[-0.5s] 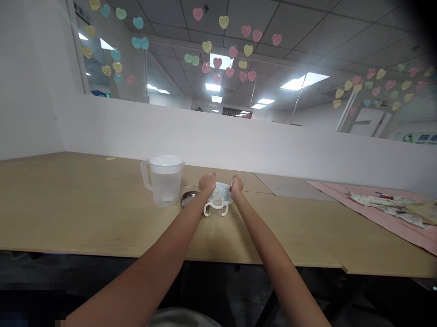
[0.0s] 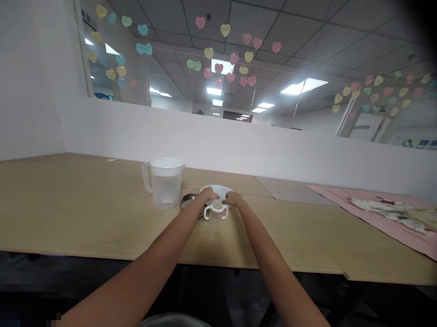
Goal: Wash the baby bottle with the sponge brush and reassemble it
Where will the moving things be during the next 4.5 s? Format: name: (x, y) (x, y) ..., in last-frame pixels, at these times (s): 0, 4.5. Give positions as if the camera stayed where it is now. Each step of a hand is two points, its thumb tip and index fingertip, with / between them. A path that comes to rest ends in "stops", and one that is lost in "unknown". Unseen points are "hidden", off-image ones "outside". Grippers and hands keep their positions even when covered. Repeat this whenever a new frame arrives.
translucent lidded pitcher: (166, 183) (187, 179)
left hand: (219, 190)/(215, 189) (186, 160)/(188, 156)

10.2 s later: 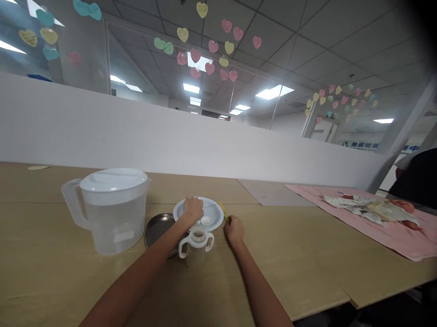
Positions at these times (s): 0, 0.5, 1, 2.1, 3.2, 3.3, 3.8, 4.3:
yellow sponge brush with green handle: (224, 213) (231, 199) (221, 200) (223, 200) (222, 197) (222, 196) (221, 198) (214, 203)
bottle straw with white weight: hidden (204, 200) (208, 190) (211, 190) (208, 186) (209, 188) (207, 187) (201, 183)
left hand: (201, 209)/(200, 207) (199, 202)/(198, 204) (208, 191)/(209, 192) (210, 188)/(208, 199) (209, 189)/(210, 189) (209, 190)/(211, 190) (207, 185)/(205, 193) (202, 178)/(205, 180)
right hand: (231, 223)/(228, 221) (237, 212)/(234, 206) (229, 214)/(225, 207) (229, 218)/(226, 211) (230, 215)/(228, 204) (231, 215)/(228, 204) (230, 216)/(227, 206) (226, 219)/(221, 210)

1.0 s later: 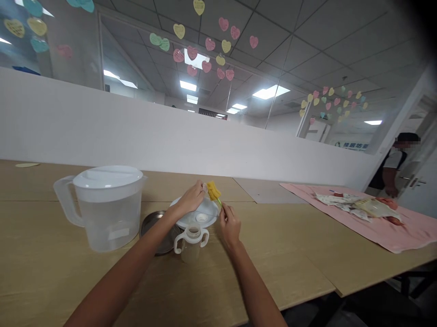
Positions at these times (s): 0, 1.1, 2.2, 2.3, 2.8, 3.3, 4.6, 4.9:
yellow sponge brush with green handle: (216, 197) (218, 197) (217, 195) (218, 194) (217, 195) (210, 200) (204, 206) (209, 204)
bottle straw with white weight: (204, 187) (206, 187) (204, 184) (205, 185) (203, 185) (197, 181) (189, 181) hidden
left hand: (204, 189)/(205, 190) (206, 185)/(204, 196) (205, 187)/(205, 187) (205, 188)/(207, 188) (203, 182)/(201, 190) (198, 176)/(201, 178) (191, 176)/(190, 181) unknown
right hand: (224, 211)/(220, 204) (224, 214)/(221, 208) (225, 212)/(223, 201) (226, 212)/(224, 201) (225, 213)/(223, 203) (221, 215)/(216, 207) stops

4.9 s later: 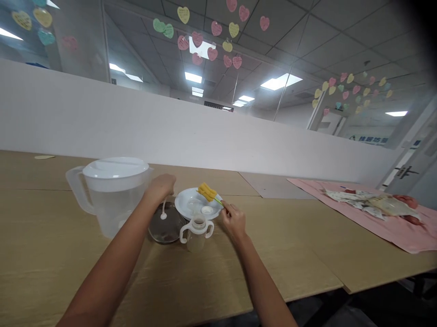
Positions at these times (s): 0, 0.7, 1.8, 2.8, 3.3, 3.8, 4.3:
clear bottle cap: (191, 204) (191, 204) (198, 181) (203, 182) (205, 183) (212, 187) (211, 188)

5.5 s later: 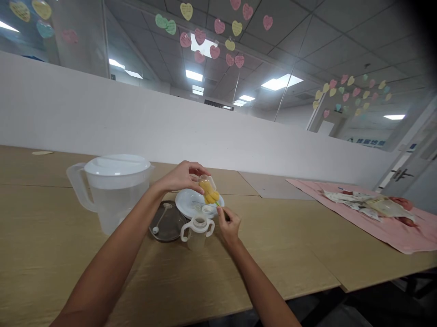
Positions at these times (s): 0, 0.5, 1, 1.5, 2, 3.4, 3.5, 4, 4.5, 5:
yellow sponge brush with green handle: (214, 198) (225, 189) (224, 189) (221, 191) stops
clear bottle cap: (207, 184) (182, 179) (169, 209) (169, 211) (170, 220) hidden hidden hidden hidden hidden
clear silicone bottle nipple: hidden (195, 204) (195, 204) (195, 204) (196, 205) (210, 179) (210, 179) (210, 180) (212, 180) (216, 181)
left hand: (207, 194)/(210, 179) (183, 188)/(186, 176) (174, 212)/(172, 204) (172, 209)/(174, 201) (195, 208)/(198, 208) (207, 180)/(210, 178) (205, 179)/(210, 178) (203, 178)/(209, 177) (204, 180)/(210, 179) (208, 182)/(214, 181)
right hand: (219, 209)/(217, 213) (230, 203)/(228, 208) (229, 203)/(228, 209) (228, 203)/(227, 209) (228, 204)/(227, 210) stops

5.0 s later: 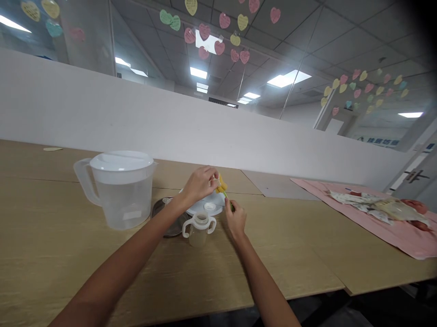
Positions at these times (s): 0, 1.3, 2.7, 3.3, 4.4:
clear silicone bottle nipple: (218, 179) (209, 173) (210, 175) (210, 175) (208, 188)
left hand: (211, 180)/(216, 178) (206, 175)/(209, 167) (211, 176)/(211, 173) (212, 178)/(213, 173) (210, 191)/(218, 188)

